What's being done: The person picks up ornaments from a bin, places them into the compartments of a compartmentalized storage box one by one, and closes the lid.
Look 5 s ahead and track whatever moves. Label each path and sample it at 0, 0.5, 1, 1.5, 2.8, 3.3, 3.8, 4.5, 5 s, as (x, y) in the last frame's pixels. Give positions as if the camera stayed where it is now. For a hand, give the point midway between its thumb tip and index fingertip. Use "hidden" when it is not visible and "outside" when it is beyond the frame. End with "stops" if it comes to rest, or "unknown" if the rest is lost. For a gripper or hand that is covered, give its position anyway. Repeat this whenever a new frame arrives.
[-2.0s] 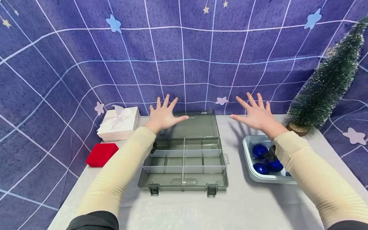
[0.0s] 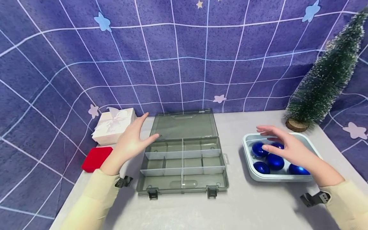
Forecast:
blue ball ornament: (261, 168) (261, 168) (261, 168) (260, 164) (199, 139) (172, 137) (168, 144) (165, 149) (162, 149)
left hand: (149, 123) (138, 142) (138, 151) (140, 155) stops
right hand: (256, 137) (257, 163) (256, 167) (256, 163) (197, 139) (169, 137) (165, 142) (165, 144) (166, 140)

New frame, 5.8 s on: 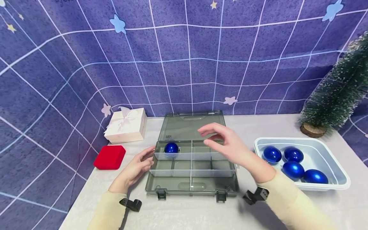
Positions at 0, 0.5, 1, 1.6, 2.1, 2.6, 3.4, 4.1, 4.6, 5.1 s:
blue ball ornament: (272, 155) (272, 155) (272, 155) (270, 155) (270, 155) (270, 144) (233, 132) (208, 137) (204, 142) (203, 146)
right hand: (198, 137) (249, 135) (268, 143) (265, 153) (266, 153) (266, 142) (232, 131) (205, 134) (201, 141) (201, 144)

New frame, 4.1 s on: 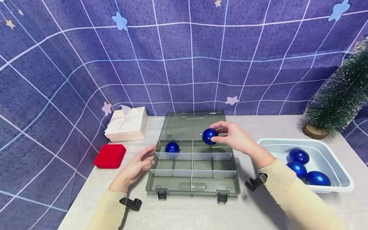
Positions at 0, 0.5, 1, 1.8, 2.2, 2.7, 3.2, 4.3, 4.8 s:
blue ball ornament: (210, 137) (206, 142) (205, 146) (201, 150) stops
blue ball ornament: (297, 170) (297, 170) (297, 170) (297, 170) (297, 170) (297, 170) (297, 170) (298, 173) (290, 158)
right hand: (207, 134) (203, 141) (202, 144) (208, 137) (224, 136) (270, 138) (295, 153) (288, 171) (285, 156)

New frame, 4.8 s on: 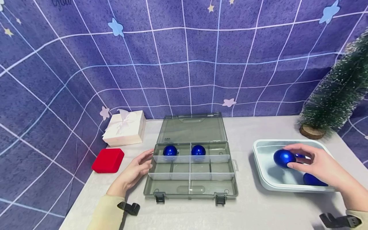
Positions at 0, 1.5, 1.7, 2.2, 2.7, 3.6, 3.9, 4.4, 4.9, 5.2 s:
blue ball ornament: (284, 158) (178, 152) (171, 154) (163, 160) (163, 163) (160, 167) stops
right hand: (282, 157) (175, 150) (167, 152) (158, 158) (158, 162) (169, 152) (189, 142) (236, 131) (277, 135) (290, 140)

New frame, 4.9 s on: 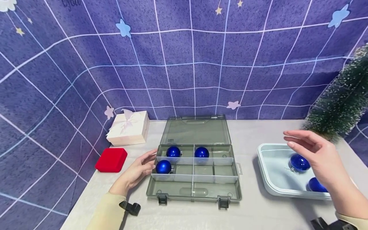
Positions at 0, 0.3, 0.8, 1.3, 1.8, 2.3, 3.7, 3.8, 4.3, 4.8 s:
blue ball ornament: (300, 162) (300, 162) (300, 162) (300, 164) (298, 162) (284, 150) (192, 158) (190, 159) (185, 163) (184, 166)
right hand: (284, 138) (296, 144) (297, 154) (296, 160) (294, 157) (283, 148) (192, 155) (189, 156) (182, 162) (182, 165)

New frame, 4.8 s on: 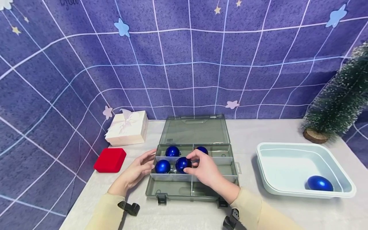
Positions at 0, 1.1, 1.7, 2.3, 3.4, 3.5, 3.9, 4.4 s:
blue ball ornament: (320, 184) (320, 184) (320, 184) (320, 184) (310, 182) (309, 182) (302, 174) (282, 159)
right hand: (182, 165) (197, 157) (253, 152) (298, 155) (300, 177) (301, 177) (295, 168) (280, 155)

